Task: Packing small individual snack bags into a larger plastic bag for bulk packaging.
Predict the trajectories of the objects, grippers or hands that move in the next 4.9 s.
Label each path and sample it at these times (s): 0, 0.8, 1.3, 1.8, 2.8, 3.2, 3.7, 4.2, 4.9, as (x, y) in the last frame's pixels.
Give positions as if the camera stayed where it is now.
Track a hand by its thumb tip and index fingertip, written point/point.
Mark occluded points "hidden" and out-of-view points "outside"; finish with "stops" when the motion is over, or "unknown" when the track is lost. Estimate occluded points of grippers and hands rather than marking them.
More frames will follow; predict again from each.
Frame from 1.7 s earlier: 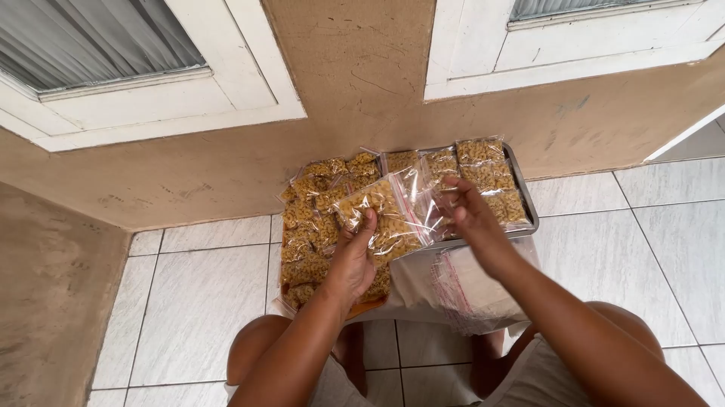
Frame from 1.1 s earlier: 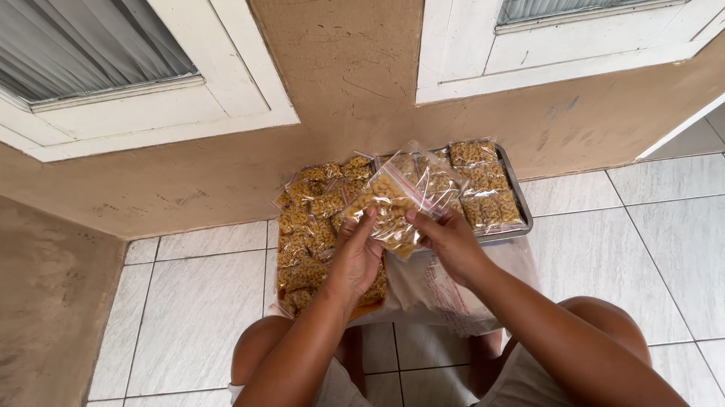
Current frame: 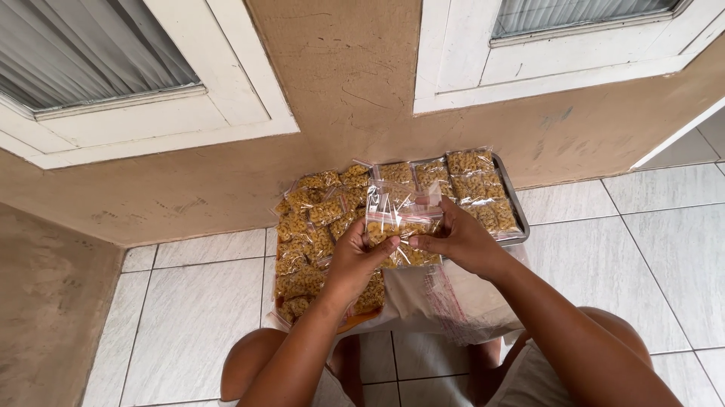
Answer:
left hand: (394, 242)/(386, 226) (387, 245)/(386, 239) (386, 236)/(391, 236) (368, 220)/(392, 240) (358, 226)/(381, 238) (358, 221)/(368, 207) (361, 218)/(371, 209) (358, 225)/(343, 193) (372, 229)/(369, 212)
right hand: (419, 243)/(421, 207) (423, 230)/(418, 222) (420, 236)/(418, 226) (423, 227)/(419, 225) (428, 224)/(421, 217) (433, 211)/(421, 213) (437, 203)/(429, 205) (445, 204)/(452, 195) (435, 216)/(432, 200)

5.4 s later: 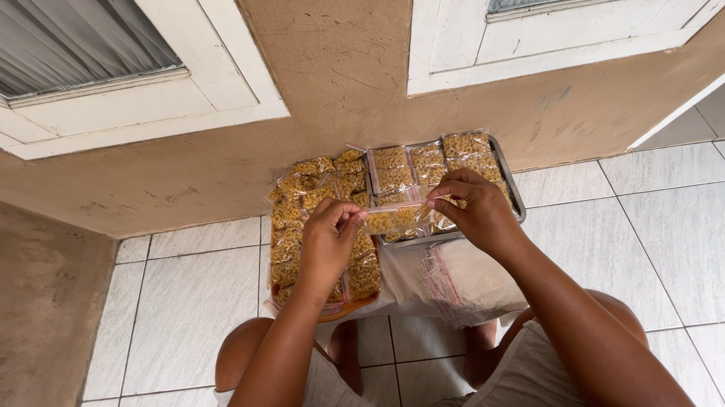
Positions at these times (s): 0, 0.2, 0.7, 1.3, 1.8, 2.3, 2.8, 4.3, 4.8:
clear plastic bag filled with snack packets: (395, 217) (396, 217) (404, 245) (378, 205) (397, 203) (398, 213) (395, 212) (395, 222) (395, 221)
left hand: (361, 214)/(360, 213) (364, 215)/(361, 216) (407, 263)/(402, 236) (367, 209)/(372, 197) (365, 215)/(367, 197) (372, 228)/(371, 218) (381, 231)/(374, 211) (364, 220)/(370, 228) (389, 235)/(383, 219)
right hand: (434, 201)/(432, 195) (435, 202)/(429, 197) (415, 234)/(409, 239) (404, 228)/(412, 186) (423, 218)/(436, 221) (426, 208)/(436, 217) (423, 217)/(432, 218) (421, 228)/(422, 220) (429, 231)/(428, 212)

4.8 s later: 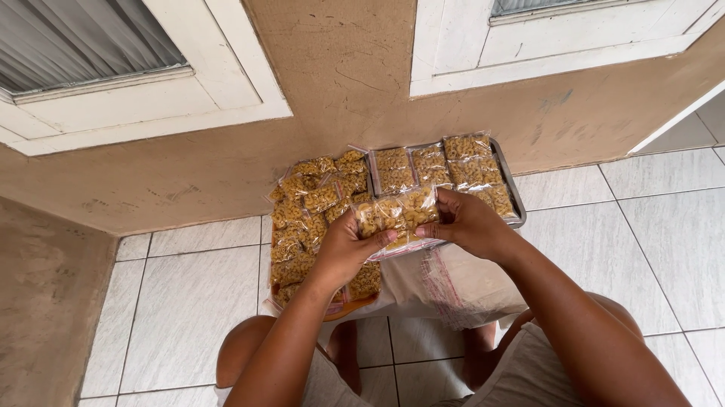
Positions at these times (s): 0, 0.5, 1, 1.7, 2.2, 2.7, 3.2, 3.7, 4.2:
clear plastic bag filled with snack packets: (398, 220) (398, 222) (399, 222) (397, 224) (400, 224) (402, 225) (398, 224) (403, 190) (402, 194)
left hand: (392, 235)/(386, 219) (389, 241)/(384, 219) (372, 238)/(371, 227) (378, 232)/(380, 217) (385, 237)/(381, 215) (377, 227)/(375, 232) (375, 229)/(374, 223) (375, 210)/(364, 177) (381, 207)/(372, 214)
right hand: (431, 231)/(430, 213) (430, 216)/(433, 221) (416, 229)/(429, 231) (425, 229)/(430, 227) (429, 222)/(438, 226) (427, 222)/(431, 220) (417, 232)/(427, 227) (430, 199)/(433, 196) (434, 204)/(437, 199)

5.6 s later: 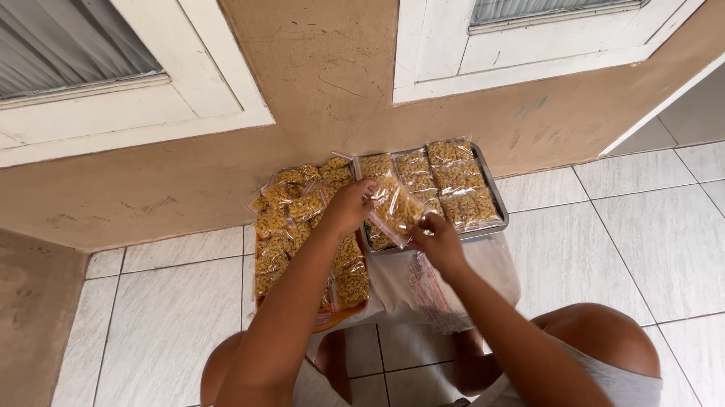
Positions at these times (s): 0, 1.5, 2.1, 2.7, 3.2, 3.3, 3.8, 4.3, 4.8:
clear plastic bag filled with snack packets: (393, 208) (384, 219) stops
left hand: (376, 205)/(376, 186) (380, 235)/(375, 212) (378, 240)/(370, 214) (381, 241)/(373, 213) (376, 234)/(372, 213) (376, 234)/(371, 212) (369, 230)/(367, 205) (342, 252)/(334, 226) (346, 254)/(337, 230)
right hand: (410, 228)/(415, 226) (401, 238)/(398, 224) (401, 242)/(402, 225) (410, 238)/(412, 229) (397, 232)/(393, 217) (400, 231)/(393, 216) (453, 240)/(450, 227) (456, 295)/(450, 271) (458, 273)/(457, 270)

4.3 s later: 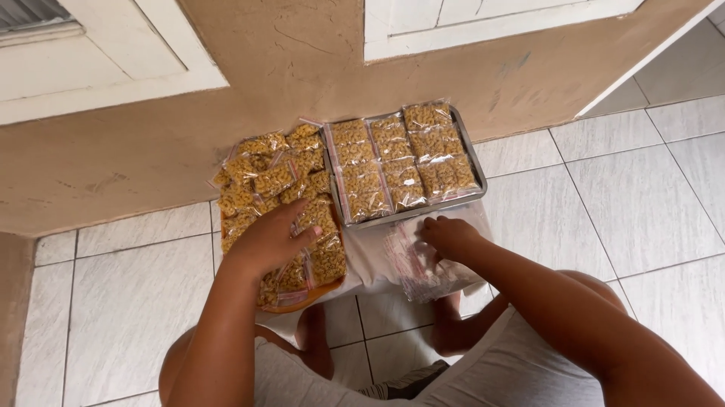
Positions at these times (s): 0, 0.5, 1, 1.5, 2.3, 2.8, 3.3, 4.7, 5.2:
empty clear plastic bag: (433, 253) (428, 247) (390, 245) (387, 229) (378, 195) (373, 195) (378, 188) (381, 198) (373, 209)
left hand: (314, 230)/(304, 201) (320, 231)/(309, 205) (367, 237)/(348, 193) (364, 218)/(354, 187) (362, 232)/(364, 215) (352, 228)/(349, 204) (349, 204)/(352, 194) (327, 201)/(361, 181) (331, 200)/(371, 190)
right hand: (436, 265)/(430, 240) (438, 242)/(437, 239) (410, 238)/(402, 242) (429, 180)/(391, 208) (402, 199)/(397, 196) (399, 213)/(398, 210) (408, 199)/(407, 195) (400, 207)/(384, 208) (395, 216)/(378, 214)

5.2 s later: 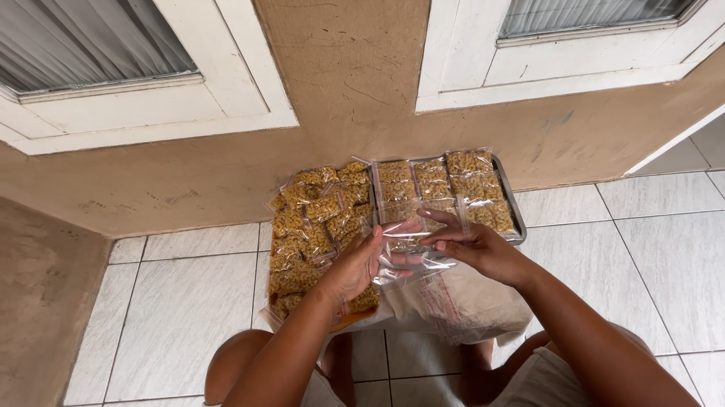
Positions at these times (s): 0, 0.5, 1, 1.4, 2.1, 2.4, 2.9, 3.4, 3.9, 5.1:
empty clear plastic bag: (417, 239) (420, 233) (418, 232) (413, 235) (412, 230) (395, 222) (280, 185) (239, 195) (234, 192) (278, 180)
small zip bag of yellow snacks: (364, 297) (364, 297) (364, 297) (364, 297) (364, 297) (364, 297) (364, 297) (364, 297) (353, 288) (393, 243)
left hand: (381, 226)/(415, 222) (377, 221)/(409, 218) (399, 241)/(400, 234) (394, 230)/(401, 209) (383, 220)/(405, 217) (367, 211)/(386, 210) (234, 192)/(263, 176) (189, 206)/(223, 190) (185, 203)/(219, 188) (230, 189)/(259, 177)
right hand: (437, 247)/(420, 243) (441, 244)/(424, 239) (437, 242)/(423, 239) (437, 240)/(424, 235) (433, 236)/(415, 234) (438, 225)/(418, 216) (405, 255)/(398, 231) (372, 304)/(364, 289) (360, 303)/(353, 292) (392, 235)/(404, 248)

